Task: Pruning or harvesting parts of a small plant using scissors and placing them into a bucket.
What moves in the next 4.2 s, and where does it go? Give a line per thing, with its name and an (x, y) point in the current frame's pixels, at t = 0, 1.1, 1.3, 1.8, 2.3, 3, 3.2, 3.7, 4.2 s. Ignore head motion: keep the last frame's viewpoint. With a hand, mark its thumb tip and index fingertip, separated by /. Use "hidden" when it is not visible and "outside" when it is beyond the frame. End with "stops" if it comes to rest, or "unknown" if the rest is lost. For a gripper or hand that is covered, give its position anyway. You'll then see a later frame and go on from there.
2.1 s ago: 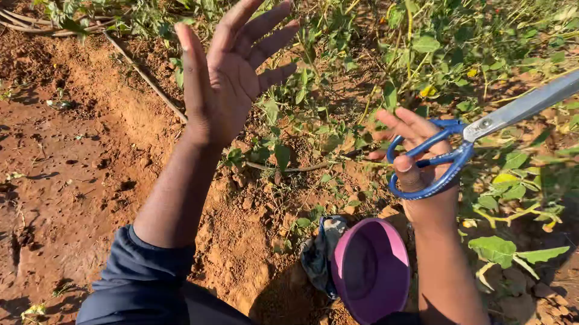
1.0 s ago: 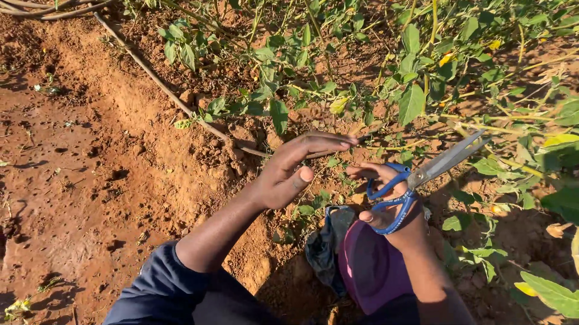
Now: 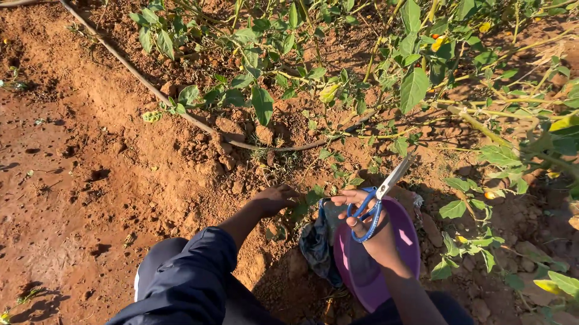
blue-handled metal scissors: (381, 191) (368, 201) (368, 199) (364, 207) (396, 193) (373, 194) (379, 189) (380, 187) (370, 187)
thin plant stem with small wilted leaves: (308, 200) (322, 152) (338, 157) (347, 164) (348, 178) (351, 185) (349, 179) stops
left hand: (285, 209)/(298, 208) (315, 148)/(315, 153) (325, 148)/(316, 156) (322, 154)/(323, 149) (324, 167)/(326, 161) (324, 178)/(333, 173) (324, 172)/(332, 168) (327, 174)/(333, 169) (328, 176)/(334, 171)
right hand: (349, 221)/(346, 191) (363, 238)/(350, 228) (370, 237)/(359, 231) (374, 243)/(359, 226) (370, 217)/(405, 191) (384, 222)/(397, 189) (393, 219)/(404, 186) (392, 219)/(405, 182) (379, 208)/(393, 185)

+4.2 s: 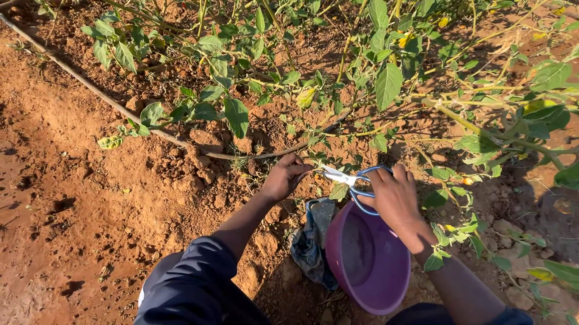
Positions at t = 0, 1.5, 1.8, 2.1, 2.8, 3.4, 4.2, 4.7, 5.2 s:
blue-handled metal scissors: (350, 181) (371, 184) (365, 187) (351, 186) (315, 202) (307, 192) (334, 170) (337, 164) (332, 161)
thin plant stem with small wilted leaves: (324, 168) (319, 155) (290, 135) (279, 131) (299, 140) (275, 129) (276, 130) (275, 130) (284, 132)
left hand: (308, 174)/(314, 169) (303, 164)/(303, 159) (263, 139)/(270, 140) (254, 140)/(260, 138) (276, 143)/(282, 144) (254, 142)/(259, 139) (256, 139)/(259, 138) (256, 142)/(258, 137) (265, 143)/(266, 140)
right hand: (361, 200)/(371, 176) (363, 205)/(368, 200) (356, 209)/(362, 212) (341, 206)/(360, 211) (310, 219)/(322, 228) (300, 207)/(312, 218) (337, 188)/(352, 167) (349, 185)/(358, 157) (340, 183)/(353, 154)

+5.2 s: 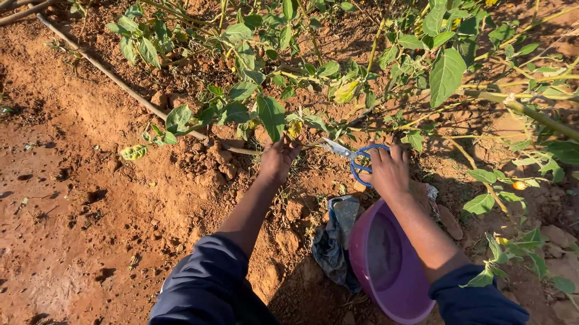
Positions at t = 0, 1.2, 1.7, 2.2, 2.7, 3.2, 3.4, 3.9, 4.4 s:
blue-handled metal scissors: (352, 155) (359, 169) (357, 168) (354, 172) (360, 184) (359, 167) (358, 163) stops
thin plant stem with small wilted leaves: (301, 125) (317, 132) (325, 136) (324, 134) (308, 124) (314, 128) (316, 130) stops
left hand: (282, 137)/(283, 134) (294, 134)/(298, 137) (300, 136)/(306, 135) (300, 134)/(307, 133) (284, 134)/(285, 135) (291, 133)/(297, 132) (291, 134)/(296, 131) (294, 136)/(300, 134) (294, 136)/(300, 134)
right hand: (360, 179)/(375, 148) (361, 192)/(379, 179) (355, 193)/(384, 178) (361, 189)/(376, 186) (358, 201)/(370, 193) (364, 188)/(374, 177) (363, 188)/(379, 182) (362, 181)/(376, 173) (367, 180)/(373, 165)

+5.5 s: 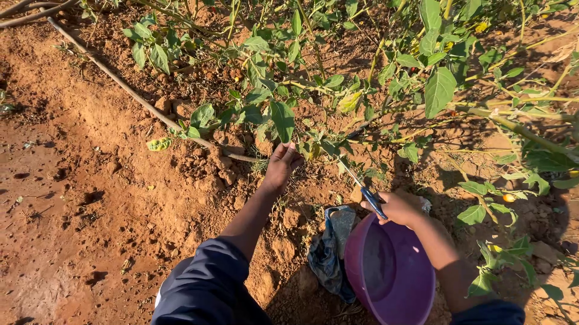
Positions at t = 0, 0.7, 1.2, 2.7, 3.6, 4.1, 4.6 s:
blue-handled metal scissors: (363, 188) (396, 185) (394, 186) (344, 149) (338, 146) (355, 144) (401, 183)
thin plant stem with small wilted leaves: (315, 145) (305, 204) (305, 215) (324, 215) (324, 213) (328, 213) (319, 209)
left hand: (292, 145)/(298, 148) (297, 192)/(309, 189) (299, 206)/(305, 205) (320, 185)/(319, 192) (324, 187)/(323, 195) (320, 181)/(321, 189) (319, 177)/(321, 186)
right hand: (363, 206)/(369, 209) (392, 204)/(381, 198) (389, 205)/(380, 196) (354, 170)/(369, 147) (349, 164)/(358, 144) (354, 157)/(363, 162) (397, 205)/(394, 206)

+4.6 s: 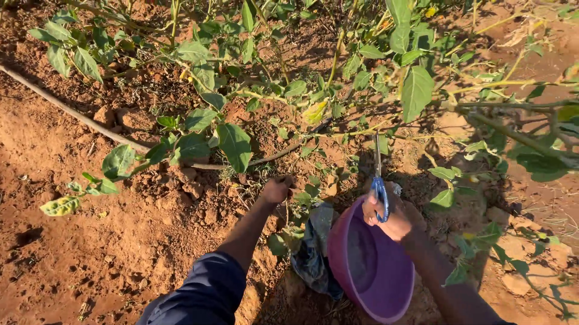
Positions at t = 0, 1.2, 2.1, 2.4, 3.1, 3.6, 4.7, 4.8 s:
blue-handled metal scissors: (377, 179) (424, 248) (394, 154) (334, 173) (359, 144) (359, 133) (350, 128) (347, 135)
thin plant stem with small wilted leaves: (297, 212) hidden (282, 217) stops
thick plant branch with broad green leaves: (543, 146) (543, 146) (284, 74) (230, 103) (263, 118) (274, 111) (275, 107) (277, 107)
left hand: (292, 178)/(295, 186) (542, 192)/(569, 157) (275, 112)/(280, 110) (242, 135)/(244, 125) (267, 145)/(272, 123) (273, 140)/(276, 120) (272, 134)/(275, 111) (274, 137)/(279, 112)
right hand: (376, 202)/(373, 202) (417, 289)/(413, 243) (388, 195)/(409, 166) (345, 206)/(358, 185) (378, 166)/(417, 144) (381, 156)/(423, 132) (387, 151)/(405, 125) (386, 163)/(399, 131)

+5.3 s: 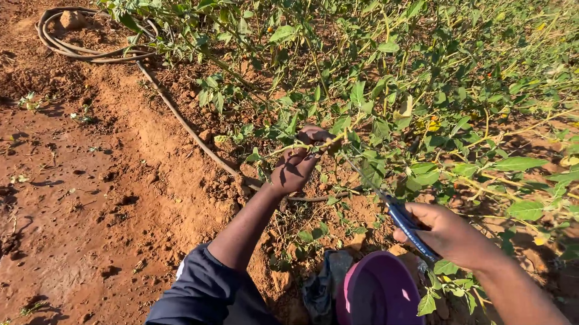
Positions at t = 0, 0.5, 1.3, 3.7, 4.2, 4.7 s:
blue-handled metal scissors: (384, 197) (440, 211) (444, 194) hidden (476, 215) (455, 216)
thick plant branch with broad green leaves: (333, 142) (356, 148) (379, 160) (415, 174) (410, 169) (387, 142)
left hand: (318, 154)/(327, 139) (323, 162)/(324, 159) (350, 170)/(363, 155) (379, 168)/(406, 165) (381, 169)/(406, 162) (358, 149)/(370, 139)
right hand: (395, 235)/(398, 229) (448, 246)/(480, 221) (450, 231)/(475, 197) unknown

